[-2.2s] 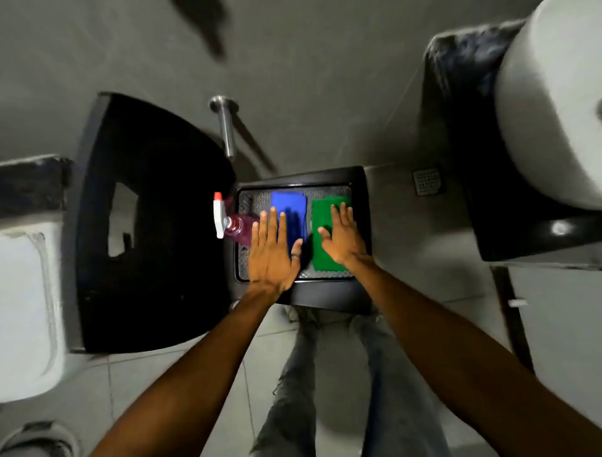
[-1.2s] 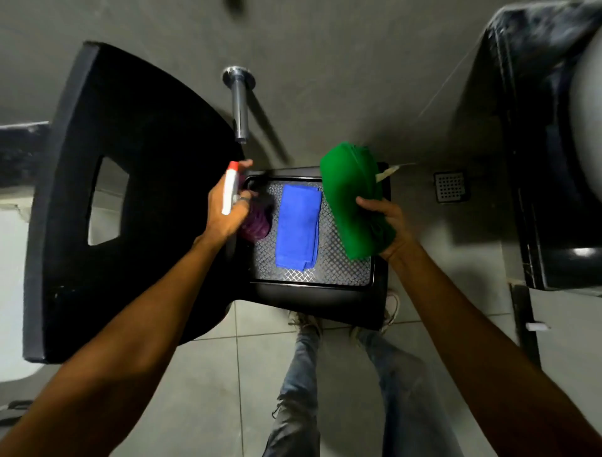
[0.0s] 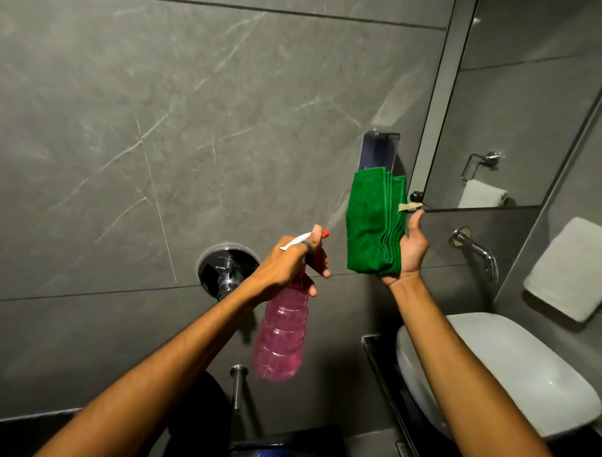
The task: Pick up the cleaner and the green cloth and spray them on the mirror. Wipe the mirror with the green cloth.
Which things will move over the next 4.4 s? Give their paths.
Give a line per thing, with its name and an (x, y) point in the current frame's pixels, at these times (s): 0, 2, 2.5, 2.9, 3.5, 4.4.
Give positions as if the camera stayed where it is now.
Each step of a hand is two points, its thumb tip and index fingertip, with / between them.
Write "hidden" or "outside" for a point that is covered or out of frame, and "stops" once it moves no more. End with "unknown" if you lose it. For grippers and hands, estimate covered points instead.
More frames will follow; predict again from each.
pink spray bottle: (285, 320) outside outside stops
green cloth: (375, 222) (331, 386) (381, 292) (473, 130) outside outside
left hand: (322, 226)/(330, 257) outside (335, 298)/(332, 294) (414, 78)/(407, 40) outside outside
right hand: (411, 210)/(382, 206) (356, 374)/(330, 366) (406, 288)/(384, 276) (510, 124)/(480, 108) outside outside

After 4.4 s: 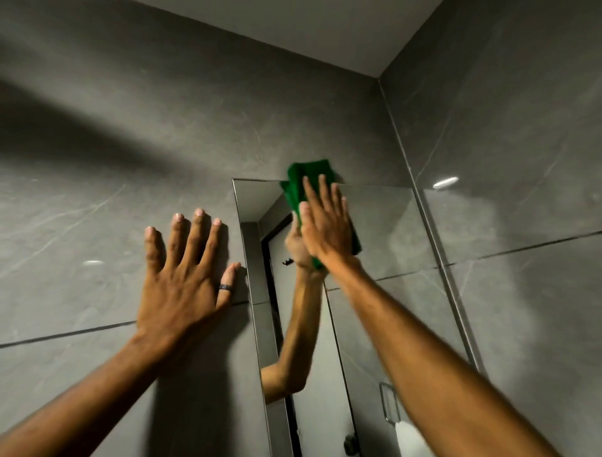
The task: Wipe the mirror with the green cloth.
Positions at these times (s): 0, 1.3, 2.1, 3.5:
green cloth: (315, 193) (292, 386) (474, 418) hidden
left hand: (235, 270)/(213, 222) (236, 375)/(216, 315) (234, 374)/(218, 314) unknown
right hand: (306, 202)/(311, 178) (273, 430)/(281, 380) (477, 437)/(487, 416) unknown

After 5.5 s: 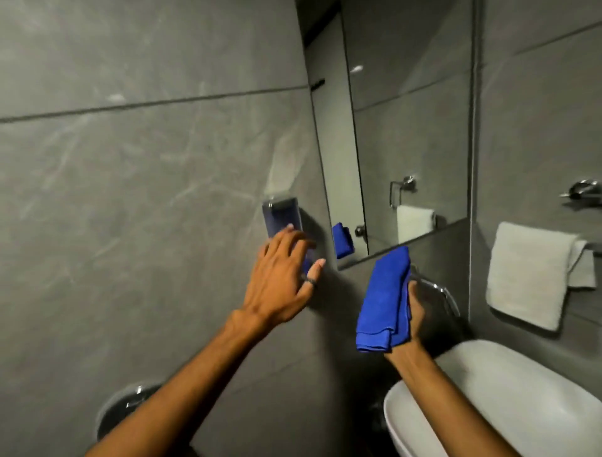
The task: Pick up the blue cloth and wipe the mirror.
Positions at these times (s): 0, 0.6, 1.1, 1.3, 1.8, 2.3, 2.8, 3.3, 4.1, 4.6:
blue cloth: (385, 301) (364, 201) (448, 187) (432, 176) (353, 132) (446, 108) (313, 17) (445, 35) (352, 219) outside
left hand: (319, 262)/(310, 249) (310, 136)/(300, 96) (309, 136)/(300, 94) (308, 136)/(299, 94) (293, 103)/(281, 61) (291, 101)/(283, 55) (292, 100)/(280, 58) (288, 103)/(281, 57) (315, 204)/(303, 182) outside
right hand: (403, 279)/(384, 277) (357, 221)/(360, 197) (455, 188)/(468, 173) (435, 180)/(448, 163) (343, 152)/(346, 121) (448, 105)/(462, 89) (299, 39)/outside (448, 24)/(462, 5) (368, 210)/(346, 205) outside

